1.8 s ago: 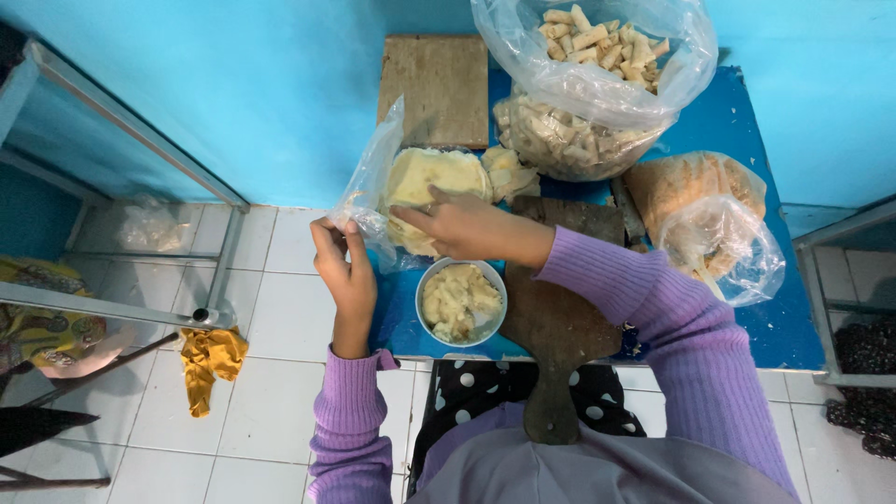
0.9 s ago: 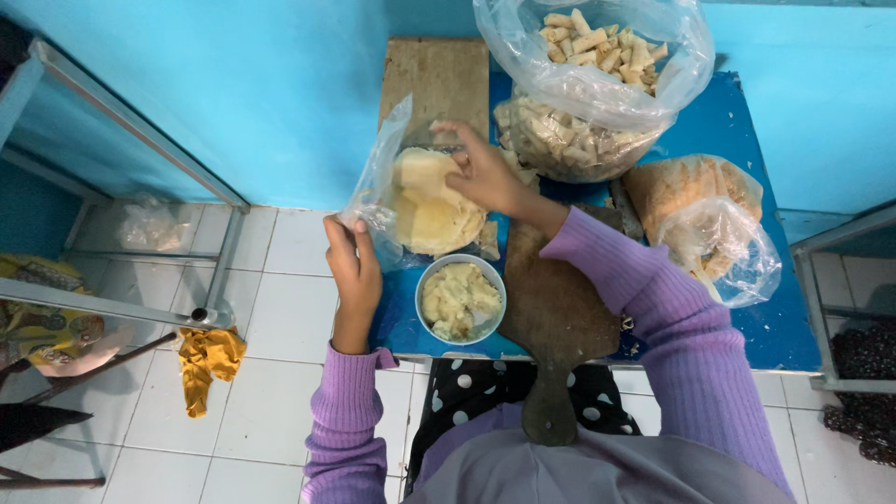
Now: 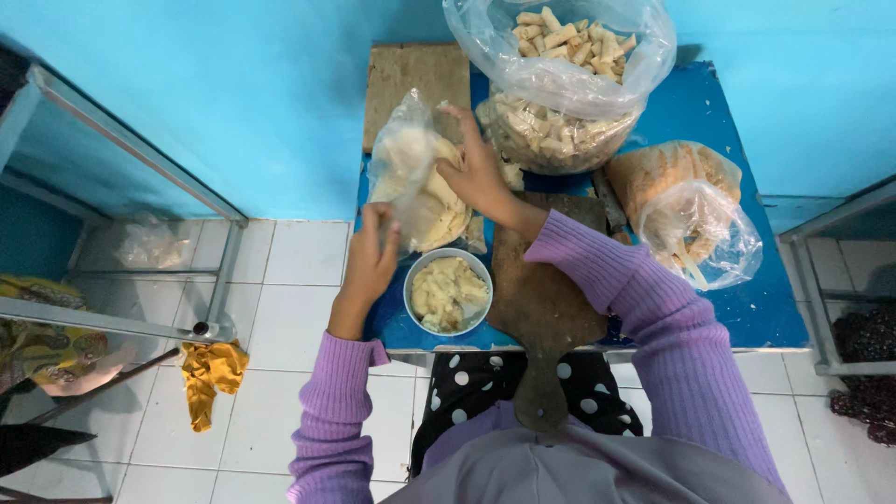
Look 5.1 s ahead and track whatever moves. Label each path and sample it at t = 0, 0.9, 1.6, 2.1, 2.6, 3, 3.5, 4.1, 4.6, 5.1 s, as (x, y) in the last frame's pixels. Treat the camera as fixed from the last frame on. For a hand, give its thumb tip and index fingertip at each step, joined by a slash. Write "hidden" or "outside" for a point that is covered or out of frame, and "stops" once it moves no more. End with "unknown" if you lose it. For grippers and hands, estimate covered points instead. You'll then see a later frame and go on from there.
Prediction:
clear plastic bag of wrappers: (406, 168) (420, 185) (419, 202) stops
stack of round pastry wrappers: (430, 189) (534, 118) (583, 210) (534, 299) (516, 315) (507, 328) (448, 337) (400, 329) (457, 330) (494, 320)
thin round pastry wrapper: hidden hidden hidden hidden (541, 302) (568, 305) (642, 285) (531, 266) (534, 252) (515, 308)
left hand: (394, 222)/(389, 209) (425, 209)/(424, 188) (476, 305)/(503, 246) (495, 325)/(524, 299) (499, 337)/(507, 310) (478, 338)/(496, 314) (393, 347)/(415, 310) (341, 356)/(359, 306) (418, 345)/(429, 315) (512, 357)/(501, 321)
right hand: (441, 163)/(446, 104) (570, 114)/(611, 63) (603, 241)/(624, 213) (529, 366)/(558, 326) (572, 299)/(591, 264) (612, 283)/(624, 258) (686, 271)/(712, 252) (539, 311)/(534, 297) (563, 268)/(572, 248) (519, 335)/(532, 296)

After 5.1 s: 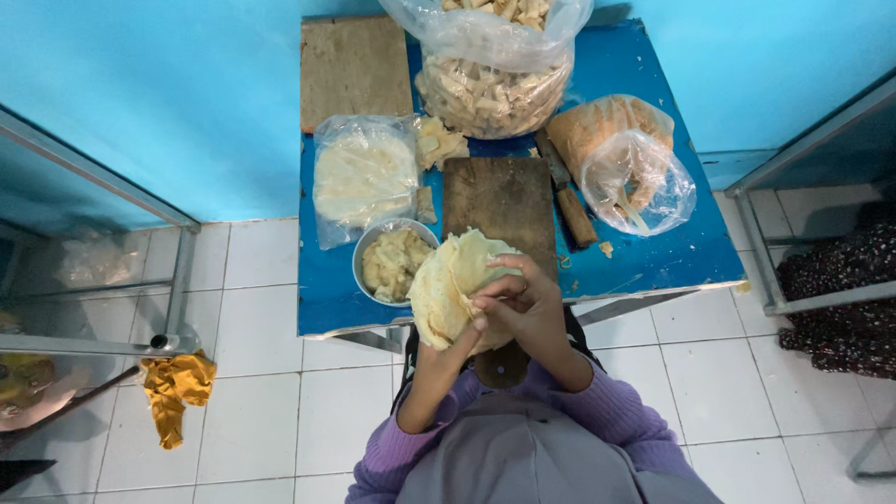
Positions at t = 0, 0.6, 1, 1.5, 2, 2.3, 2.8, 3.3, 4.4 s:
stack of round pastry wrappers: (456, 291) (456, 289) (454, 298) (472, 294) (461, 294) (455, 294) (420, 292) (348, 303) (395, 300)
thin round pastry wrapper: (476, 277) (474, 284) (475, 288) (493, 280) (483, 290) (494, 292) (538, 285) (567, 207) (497, 224)
left hand: (477, 325)/(465, 293) (463, 310)/(455, 286) (465, 318)/(455, 279) (465, 308)/(472, 292) (449, 304)/(454, 281) (453, 303)/(451, 282) (392, 309)/(384, 281) (313, 335)/(308, 302) (356, 326)/(364, 293)
right hand: (482, 303)/(491, 263) (482, 299)/(499, 244) (495, 287)/(502, 256) (481, 328)/(492, 272) (502, 300)/(516, 239) (491, 283)/(508, 237) (568, 265)/(589, 231) (576, 186)/(597, 128) (493, 370)/(488, 317)

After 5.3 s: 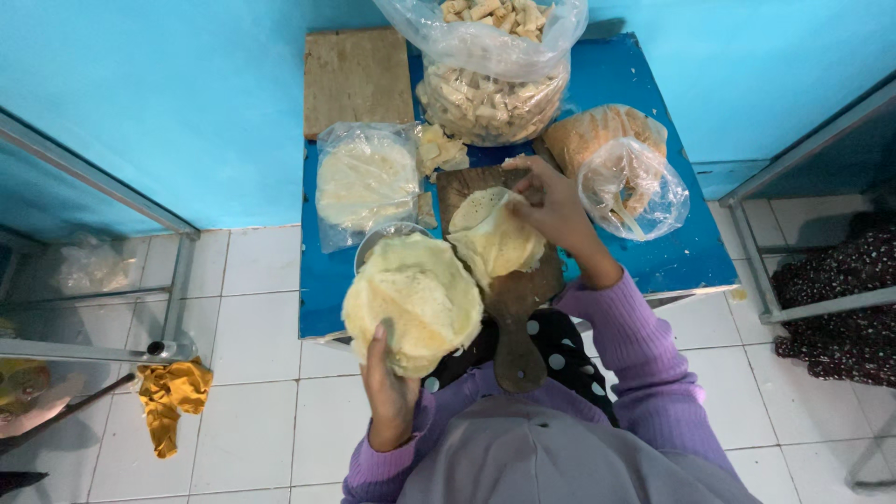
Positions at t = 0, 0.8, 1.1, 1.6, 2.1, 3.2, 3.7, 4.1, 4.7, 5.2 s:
stack of round pastry wrappers: (412, 302) (389, 305) (391, 304) (384, 304) (382, 304) (443, 309) (445, 315) (446, 318) (405, 318) (355, 318)
thin round pastry wrapper: hidden hidden hidden hidden hidden (468, 290) (491, 283) (507, 290) (522, 285) (533, 184)
left hand: (380, 330)/(384, 300) (356, 336)/(358, 301) (358, 336)/(360, 302) (350, 334)/(351, 299) (348, 333)/(349, 300) (423, 330)/(420, 301) (431, 325)/(436, 299) (417, 325)/(425, 297) (352, 331)/(368, 298) (298, 347)/(309, 299)
right hand: (511, 203)/(509, 167) (527, 268)/(506, 240) (517, 263)/(502, 244) (522, 265)/(514, 244) (472, 260)/(462, 217) (471, 332)/(491, 268) (492, 297)/(500, 237) (530, 274)/(539, 223) (581, 269)/(591, 221) (570, 177)/(578, 127)

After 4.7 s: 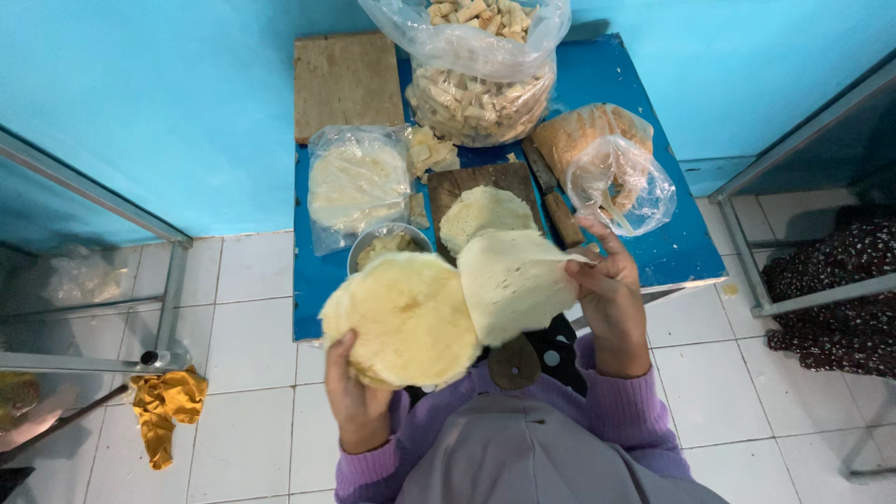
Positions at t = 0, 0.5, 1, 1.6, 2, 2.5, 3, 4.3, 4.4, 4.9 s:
stack of round pastry wrappers: (400, 319) (350, 320) (362, 319) (379, 316) (424, 316) (462, 308) (464, 312) (357, 332) (360, 326) (365, 322)
thin round pastry wrapper: (515, 283) (524, 182) (488, 229) (487, 229) (487, 228) (487, 228) (487, 228) (487, 228) (487, 228) hidden
thin round pastry wrapper: hidden hidden hidden hidden hidden hidden (486, 288) (566, 224) (533, 197) (488, 232)
left hand: (347, 333)/(363, 300) (294, 350)/(303, 302) (307, 347)/(316, 304) (326, 341)/(337, 300) (377, 338)/(390, 303) (441, 335)/(466, 312) (462, 327)/(470, 305) (311, 350)/(316, 311) (314, 349)/(318, 310) (324, 343)/(326, 308)
right hand: (573, 266)/(582, 218) (560, 175)/(566, 126) (516, 269)/(485, 244) (470, 288)/(460, 238) (500, 281)/(503, 236) (470, 361)/(481, 316) (494, 317)/(501, 279) (574, 217)/(579, 176) (566, 175)/(573, 134) (516, 273)/(487, 252)

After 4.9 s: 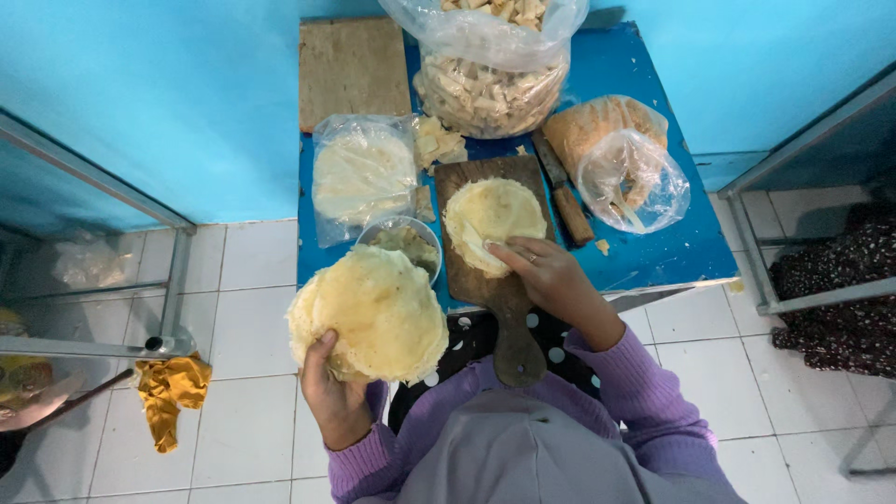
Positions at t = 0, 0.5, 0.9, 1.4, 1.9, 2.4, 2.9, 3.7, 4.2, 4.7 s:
stack of round pastry wrappers: (368, 315) (371, 315) (368, 314) (371, 317) (382, 316) (388, 317) (386, 315) (387, 317) (404, 314) (463, 308)
left hand: (327, 335)/(329, 299) (330, 335)/(331, 298) (327, 336)/(328, 300) (331, 336)/(331, 299) (343, 334)/(343, 300) (350, 333)/(350, 299) (348, 334)/(350, 301) (349, 334)/(351, 300) (371, 329)/(372, 298) (445, 327)/(454, 297)
right hand: (522, 268)/(493, 247) (489, 203)/(472, 172) (484, 186)/(465, 161) (471, 292)/(455, 233) (524, 201)/(510, 160) (515, 186)/(498, 149) (510, 188)/(484, 164) (503, 225)/(492, 181) (509, 277)/(507, 230) (481, 337)/(486, 309)

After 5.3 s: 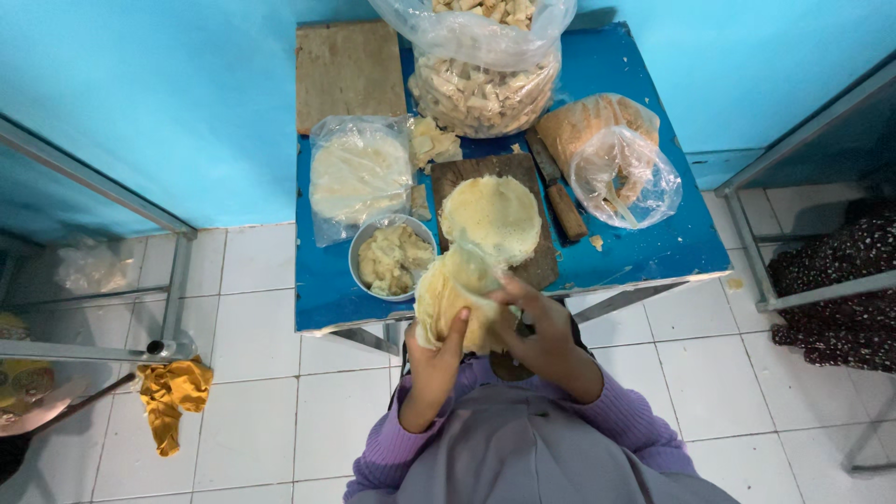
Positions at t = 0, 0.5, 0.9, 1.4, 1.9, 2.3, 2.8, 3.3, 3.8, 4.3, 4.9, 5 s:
stack of round pastry wrappers: (456, 301) (415, 325) (335, 324) (365, 321) (377, 319) (400, 318) (451, 300) (454, 302) (446, 293) stops
thin round pastry wrapper: (479, 277) (528, 277) (557, 165) (491, 219) stops
left hand: (461, 317)/(454, 301) (397, 335)/(383, 302) (322, 341)/(293, 310) (355, 335)/(332, 304) (367, 332)/(346, 303) (383, 334)/(369, 300) (437, 327)/(442, 297) (454, 326)/(457, 302) (447, 319)/(438, 299) (446, 321)/(438, 299) (455, 322)/(448, 297) (469, 329)/(457, 300)
right hand: (493, 315)/(503, 269) (577, 260)/(589, 221) (559, 182)/(559, 157) (518, 255)/(489, 227) (453, 276)/(439, 227) (485, 241)/(495, 188) (462, 339)/(471, 297) (487, 310)/(495, 263) (483, 342)/(483, 276) (475, 339)/(475, 303) (484, 319)/(493, 279) (487, 317)/(496, 276)

